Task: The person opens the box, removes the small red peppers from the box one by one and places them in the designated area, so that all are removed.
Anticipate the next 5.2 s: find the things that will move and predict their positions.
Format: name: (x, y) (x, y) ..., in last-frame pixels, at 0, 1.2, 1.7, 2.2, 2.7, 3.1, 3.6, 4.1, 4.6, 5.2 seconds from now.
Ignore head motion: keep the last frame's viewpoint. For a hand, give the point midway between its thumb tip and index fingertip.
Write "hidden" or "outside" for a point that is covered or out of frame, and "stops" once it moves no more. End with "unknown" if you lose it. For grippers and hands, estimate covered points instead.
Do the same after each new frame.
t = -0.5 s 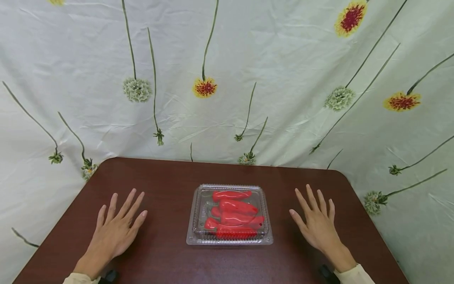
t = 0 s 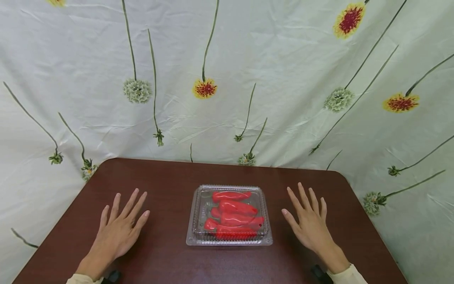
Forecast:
right hand: (275, 199) (255, 203) (248, 207) (246, 209) stops

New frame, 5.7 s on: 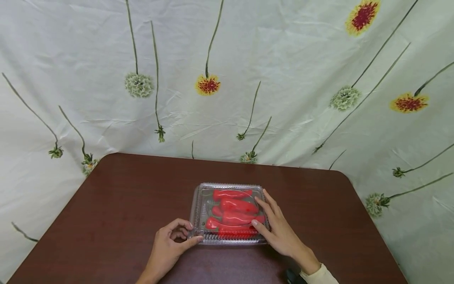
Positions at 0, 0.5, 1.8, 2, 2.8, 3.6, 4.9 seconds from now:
left hand: (189, 233) (189, 233) (181, 224) (180, 223) (180, 224) (182, 225) (183, 225)
right hand: (245, 209) (245, 209) (245, 206) (254, 202) (259, 208) (257, 219) (254, 232)

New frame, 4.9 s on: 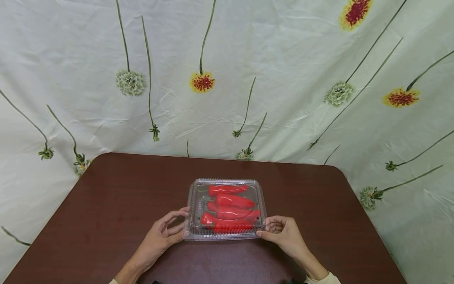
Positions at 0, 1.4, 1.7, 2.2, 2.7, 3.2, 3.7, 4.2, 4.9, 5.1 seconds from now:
left hand: (180, 224) (181, 217) (183, 217) (186, 214) stops
right hand: (252, 229) (255, 235) (256, 232) (247, 222) (229, 219) (214, 222) (212, 225) (209, 227) stops

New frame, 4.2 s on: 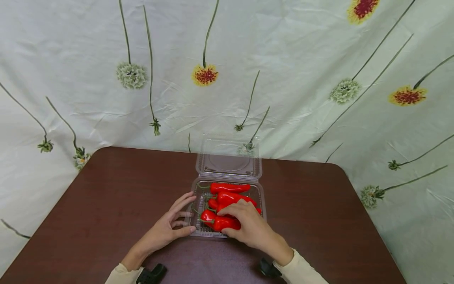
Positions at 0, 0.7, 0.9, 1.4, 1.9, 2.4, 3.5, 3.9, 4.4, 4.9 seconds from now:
small red pepper: (231, 224) (232, 225) (232, 225) (233, 217) (246, 213) (258, 204) (282, 191) (284, 194) stops
right hand: (210, 223) (208, 224) (208, 224) (212, 211) (226, 197) (241, 188) (269, 178) (269, 182) (267, 186) (268, 186)

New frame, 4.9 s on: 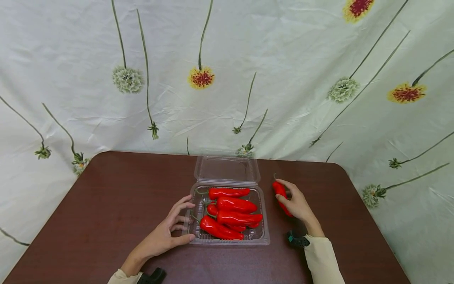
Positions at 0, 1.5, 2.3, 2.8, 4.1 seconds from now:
right hand: (267, 187) (269, 187) (268, 182) (239, 196) (219, 220)

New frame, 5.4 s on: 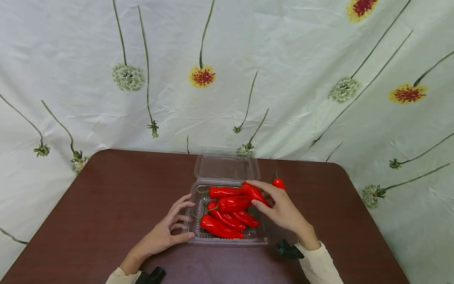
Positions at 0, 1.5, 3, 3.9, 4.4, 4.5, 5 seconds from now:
small red pepper: (256, 196) (293, 191) (290, 196) (289, 192) stops
right hand: (240, 193) (281, 183) (280, 185) (275, 182) (250, 188) (245, 190) (229, 201)

